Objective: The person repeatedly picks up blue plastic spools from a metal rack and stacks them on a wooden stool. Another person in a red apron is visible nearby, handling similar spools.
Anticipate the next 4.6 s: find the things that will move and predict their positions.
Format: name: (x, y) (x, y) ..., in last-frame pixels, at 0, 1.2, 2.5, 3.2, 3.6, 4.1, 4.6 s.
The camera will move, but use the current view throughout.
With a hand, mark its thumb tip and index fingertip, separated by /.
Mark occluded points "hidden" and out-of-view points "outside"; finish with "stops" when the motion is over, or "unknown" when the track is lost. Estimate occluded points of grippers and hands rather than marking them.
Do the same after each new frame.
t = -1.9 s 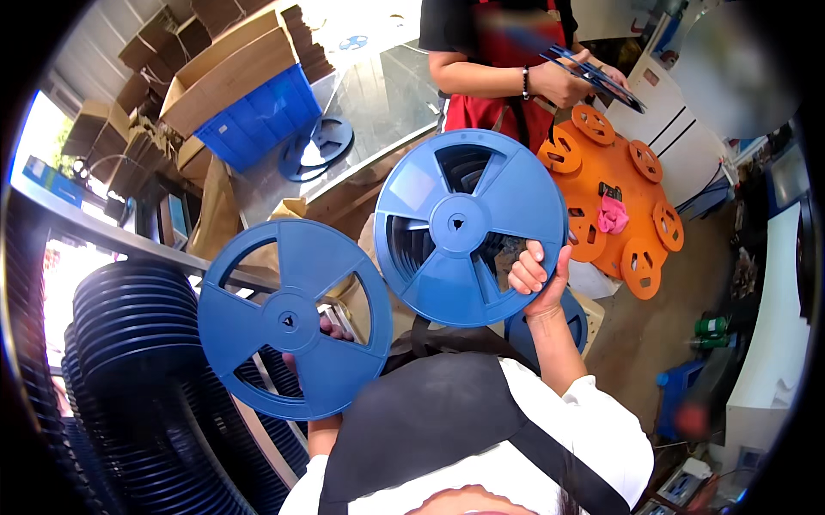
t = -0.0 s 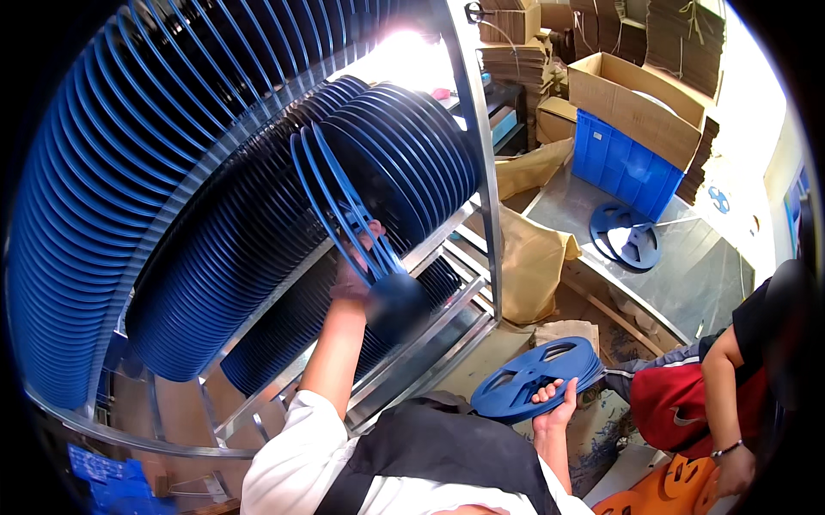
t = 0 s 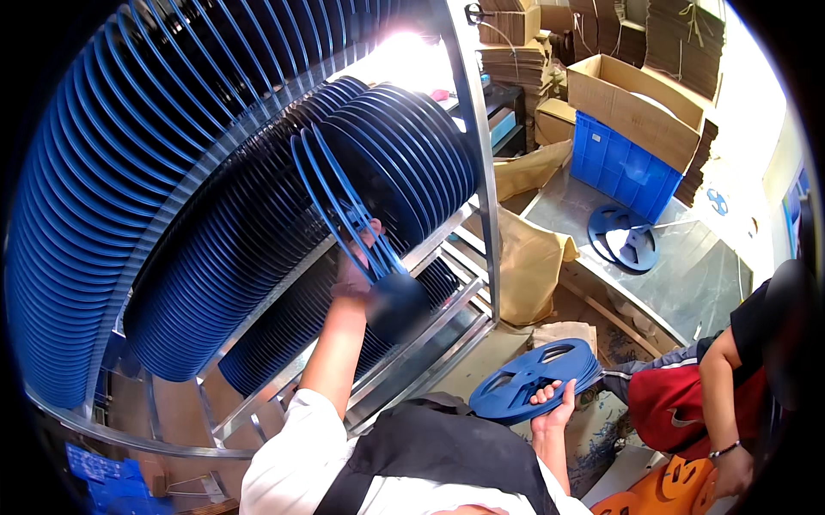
stack of blue plastic spools: (535, 381) (540, 381) (555, 390) (554, 462) (558, 463) (566, 461) (567, 453)
pair of blue plastic spools: (347, 210) (359, 196) hidden hidden hidden hidden hidden
small bunch of blue plastic spools: hidden hidden hidden (529, 336) (545, 348) (542, 349) (517, 332)
left hand: (371, 227)/(367, 223) (353, 215)/(361, 208) (524, 374)/(528, 375) (506, 331)/(526, 360) (515, 334)/(531, 368) (513, 333)/(536, 366) (506, 348)/(522, 365)
right hand: (576, 378)/(557, 384) (581, 383)/(561, 387) (535, 391)/(524, 386) (572, 475)/(560, 463) (571, 497)/(562, 479) outside/(557, 509) outside/(560, 506)

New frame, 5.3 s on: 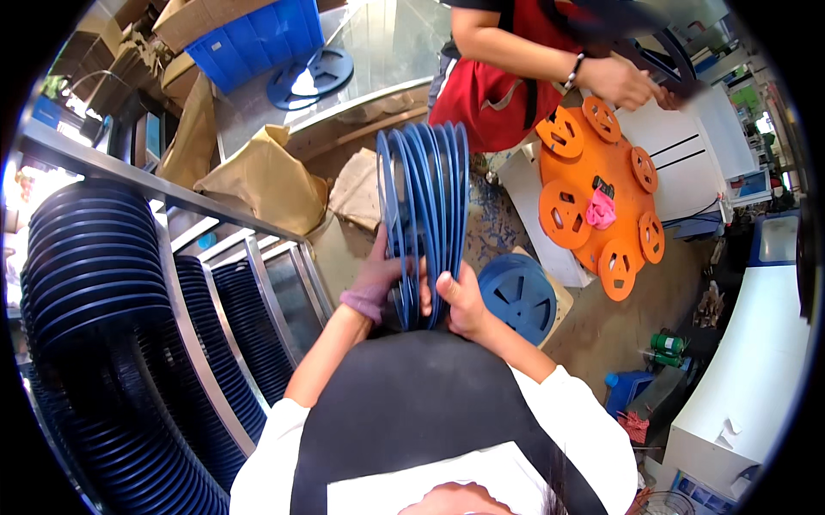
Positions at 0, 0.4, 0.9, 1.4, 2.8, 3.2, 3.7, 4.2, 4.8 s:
stack of blue plastic spools: (436, 225) (465, 240) (482, 234) (477, 220) (446, 223) (397, 208) (363, 222) stops
small bunch of blue plastic spools: (397, 229) (316, 223) (322, 226) (291, 237) (303, 230) (207, 420) (154, 467) (114, 370) (113, 336)
left hand: (414, 260)/(405, 228) (311, 259)/(358, 238) (304, 249)/(354, 238) (301, 267)/(323, 248) (338, 248)/(335, 231) (272, 417)/(248, 387) (180, 434)/(163, 430) (132, 353)/(123, 350) (120, 335)/(113, 350)
right hand: (447, 275)/(420, 267) (473, 239)/(464, 237) (524, 256)/(514, 240) (550, 267)/(534, 245) (452, 204)/(437, 207) (402, 178)/(390, 189) (359, 197)/(352, 208) (362, 202)/(357, 211) (360, 204)/(357, 213)

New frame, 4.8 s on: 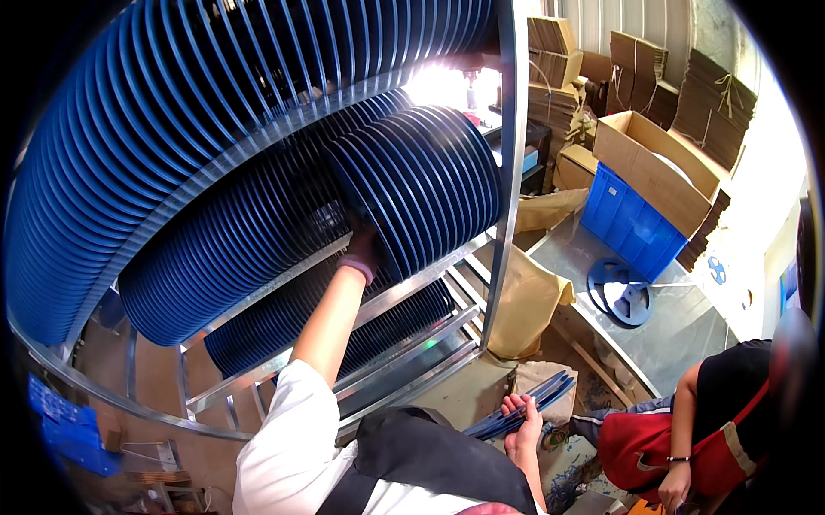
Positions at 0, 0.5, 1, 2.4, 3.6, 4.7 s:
stack of blue plastic spools: (522, 406) (514, 410) (537, 406) (531, 451) (526, 463) (528, 472)
blue plastic spool: hidden hidden hidden (514, 404) (490, 377) (493, 371)
left hand: (378, 217)/(357, 203) (356, 248)/(336, 234) (446, 370)/(452, 339) (490, 426)/(506, 394) (480, 381)/(483, 407) (482, 370)/(490, 399)
right hand: (533, 397)/(525, 396) (538, 403)/(532, 405) (566, 464)/(556, 444) (502, 453)/(507, 445) (538, 486)/(531, 467) outside/(533, 497)

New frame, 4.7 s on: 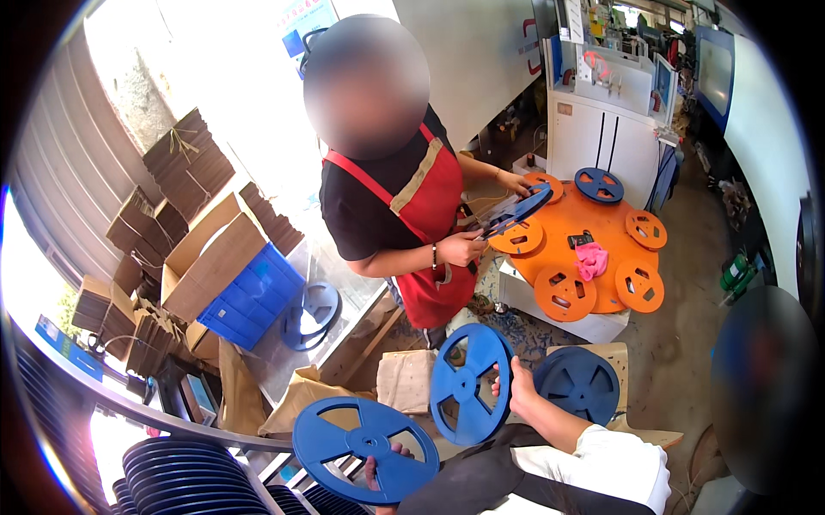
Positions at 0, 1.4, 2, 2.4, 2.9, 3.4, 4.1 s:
stack of blue plastic spools: (470, 384) (433, 401) stops
right hand: (518, 356)/(496, 367) (473, 375)/(456, 390) (469, 376)/(456, 391) stops

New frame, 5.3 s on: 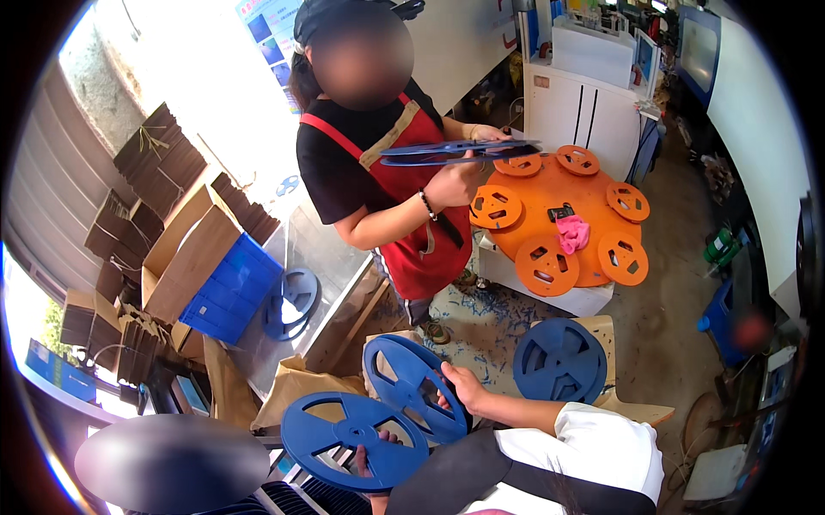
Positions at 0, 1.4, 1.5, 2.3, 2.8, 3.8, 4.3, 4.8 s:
right hand: (446, 359)/(440, 380) (442, 365)/(430, 381) (442, 365)/(430, 380) (442, 363)/(431, 379) (433, 361)/(423, 377) stops

